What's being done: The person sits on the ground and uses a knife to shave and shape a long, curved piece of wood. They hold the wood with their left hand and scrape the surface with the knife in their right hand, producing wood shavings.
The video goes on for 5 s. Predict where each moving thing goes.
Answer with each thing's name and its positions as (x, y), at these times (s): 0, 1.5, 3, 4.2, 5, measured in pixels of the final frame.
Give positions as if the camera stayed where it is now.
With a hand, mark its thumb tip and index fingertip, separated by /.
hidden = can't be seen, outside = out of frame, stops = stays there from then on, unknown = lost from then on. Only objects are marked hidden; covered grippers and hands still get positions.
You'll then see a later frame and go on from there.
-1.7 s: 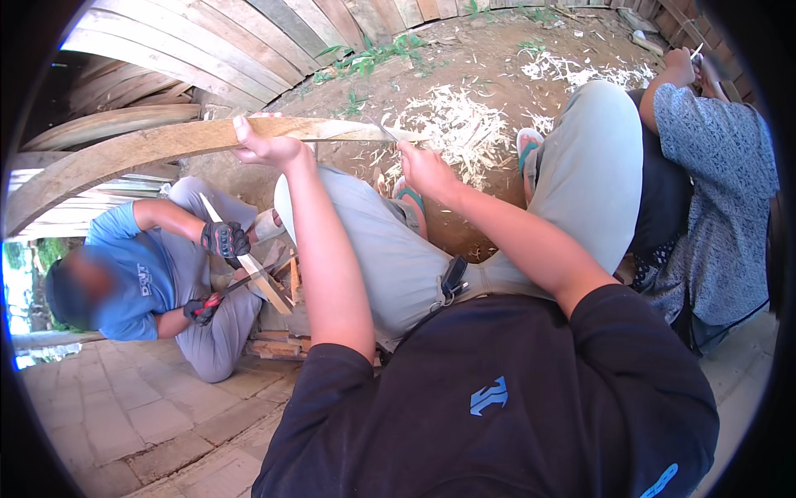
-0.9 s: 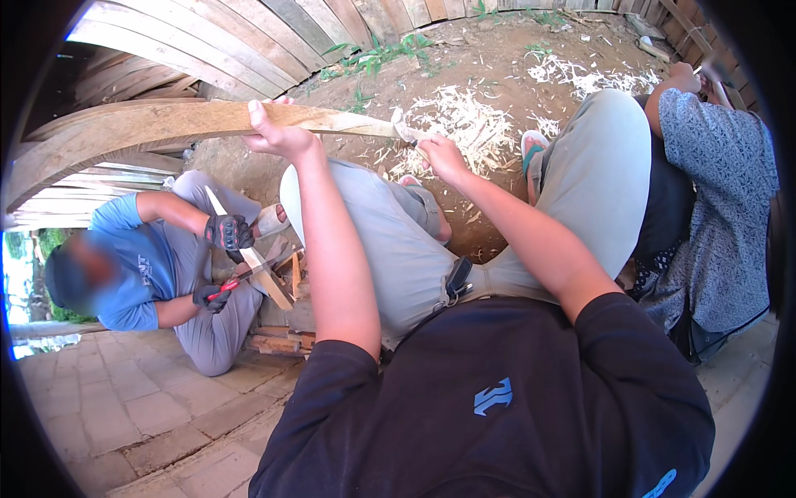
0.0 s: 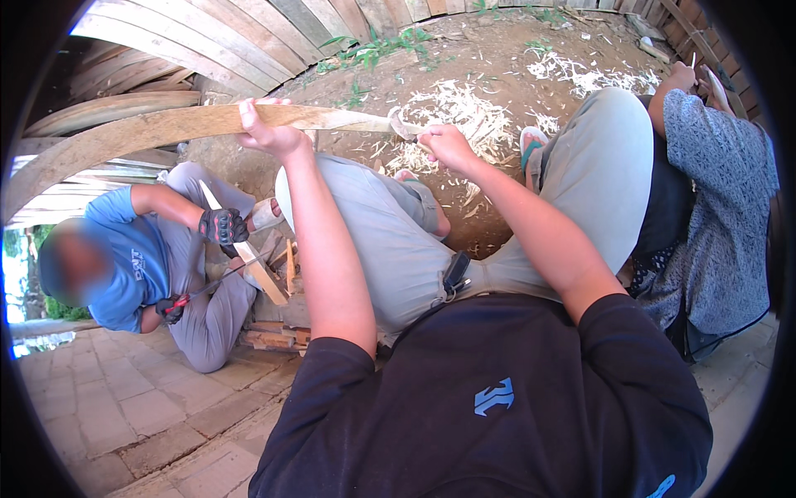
long curved wooden piece: (211, 121) (249, 65) (269, 56) (274, 71) (276, 68)
carving knife: (407, 129) (475, 113) (429, 140) stops
left hand: (241, 107)/(252, 103) (282, 47)/(268, 49) (332, 55)/(297, 62) (338, 72)/(296, 72) (338, 70)/(296, 70)
right hand: (421, 138)/(421, 146) (473, 122)/(473, 127) (435, 145)/(437, 163) (430, 134)/(432, 151) (434, 143)/(442, 162)

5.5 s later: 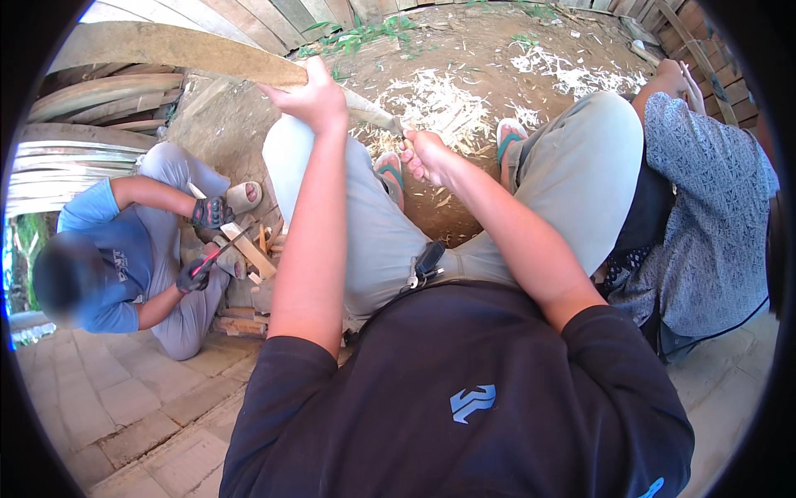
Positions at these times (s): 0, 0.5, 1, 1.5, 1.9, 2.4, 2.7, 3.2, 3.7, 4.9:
long curved wooden piece: (244, 61) (242, 64) (242, 64) (248, 61) (246, 63) (247, 63) (246, 64) (246, 66) (243, 69) (235, 101)
left hand: (309, 60)/(265, 62) (305, 58)/(258, 62) (305, 58)/(261, 59) (310, 57)/(275, 58) (308, 60)/(279, 58) (308, 61)/(290, 62) (311, 60)/(292, 60) (308, 61)/(292, 62) (306, 60)/(284, 64) (290, 85)/(278, 87)
right hand: (408, 130)/(404, 145) (405, 135)/(406, 155) (403, 134)/(405, 153) (401, 123)/(400, 139) (403, 132)/(402, 148) (401, 134)/(400, 148) (400, 130)/(399, 145) (399, 131)/(397, 148) (410, 134)/(416, 134) (404, 153)/(403, 147)

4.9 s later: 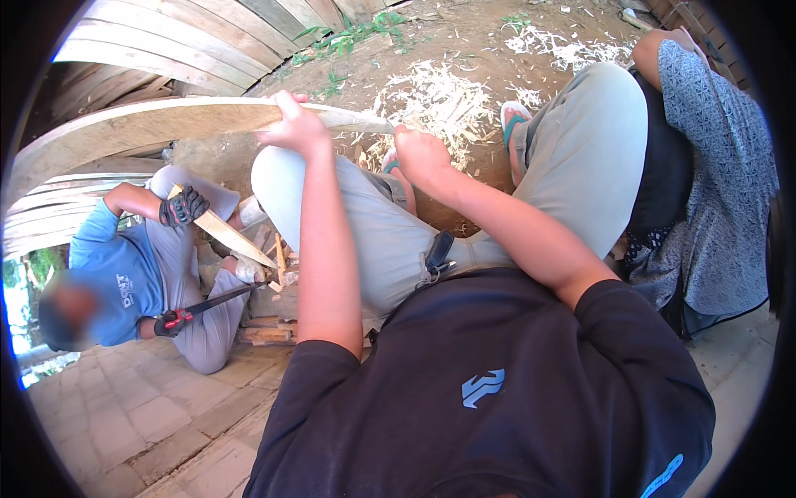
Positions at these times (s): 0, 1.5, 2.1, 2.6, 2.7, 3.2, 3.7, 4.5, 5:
carving knife: (391, 124) (408, 129) (406, 128) (411, 131) (416, 133) (389, 127) (378, 127) (394, 134) (388, 135)
left hand: (283, 94)/(271, 97) (282, 94)/(261, 100) (275, 98)/(256, 107) (275, 98)/(258, 106) (274, 98)/(259, 106) (273, 99)/(256, 107) (273, 99)/(256, 107) (273, 98)/(254, 107) (276, 97)/(247, 107)
right hand: (408, 148)/(406, 142) (416, 149)/(418, 142) (409, 149)/(413, 142) (415, 152)/(419, 145) (420, 153)/(425, 146) (404, 144)/(403, 129) (394, 149)/(394, 133) (401, 149)/(406, 142) (400, 153)/(405, 147)

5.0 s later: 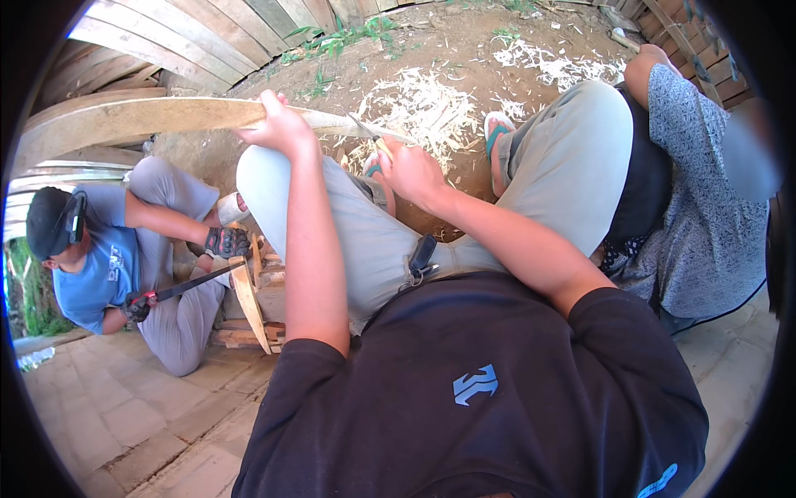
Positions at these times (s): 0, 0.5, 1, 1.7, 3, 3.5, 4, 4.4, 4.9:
long curved wooden piece: (215, 112) (223, 91) (219, 95) (222, 102) (221, 104) (218, 103) stops
carving knife: (374, 137) (414, 143) (377, 134) (375, 138) (398, 145) (408, 143) (380, 138) (385, 138) (388, 140)
left hand: (269, 91)/(238, 99) (289, 82)/(268, 87) (284, 83)/(267, 88) (278, 86)/(262, 88) (272, 84)/(262, 86) (270, 85)/(256, 92) (271, 86)/(252, 98) stops
right hand: (386, 156)/(390, 150) (420, 147)/(423, 148) (397, 154)/(398, 143) (394, 157)/(396, 147) (402, 157)/(409, 156) (405, 155)/(408, 149) (391, 158)/(398, 155) (396, 157)/(401, 152) (399, 150)/(404, 158)

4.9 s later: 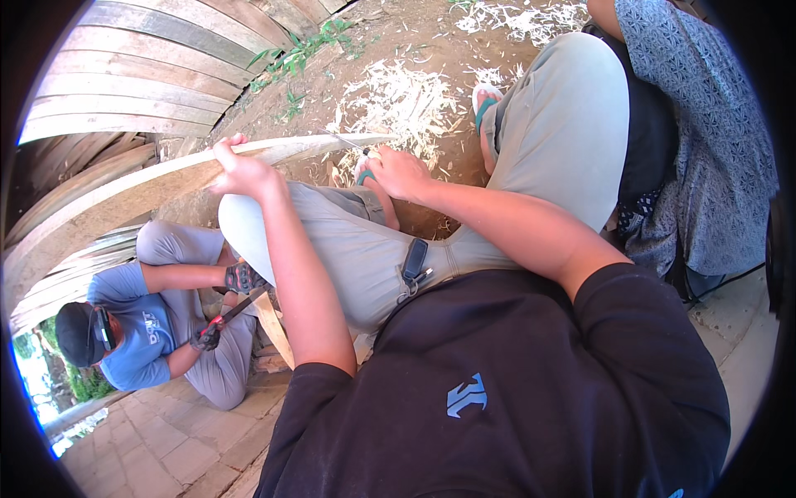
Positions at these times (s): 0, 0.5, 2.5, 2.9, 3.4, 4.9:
long curved wooden piece: (180, 174) (180, 178) (184, 176) (184, 174) (188, 177) (187, 151)

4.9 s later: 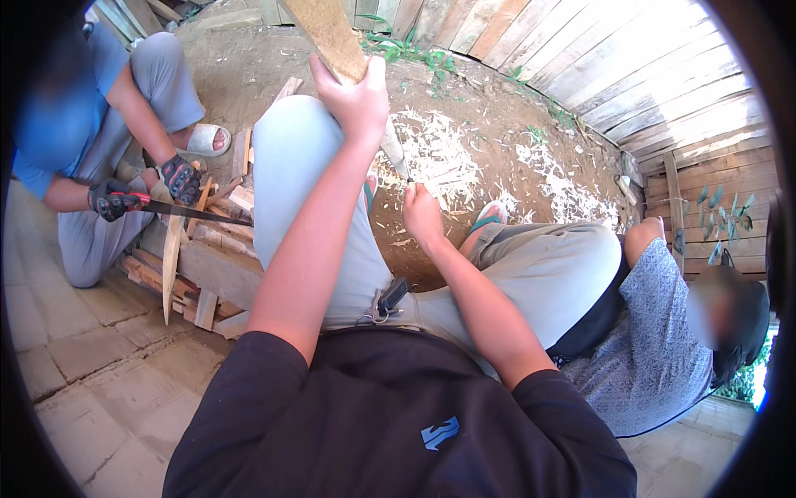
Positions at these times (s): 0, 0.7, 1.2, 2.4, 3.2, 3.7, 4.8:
long curved wooden piece: (323, 25) (325, 33) (306, 31) (299, 41) (299, 41) (298, 37) (310, 36)
left hand: (375, 57)/(343, 53) (369, 60)/(340, 52) (363, 59)/(331, 45) (355, 58)/(330, 50) (355, 58)/(324, 45) (352, 57)/(322, 44) (360, 58)/(334, 49)

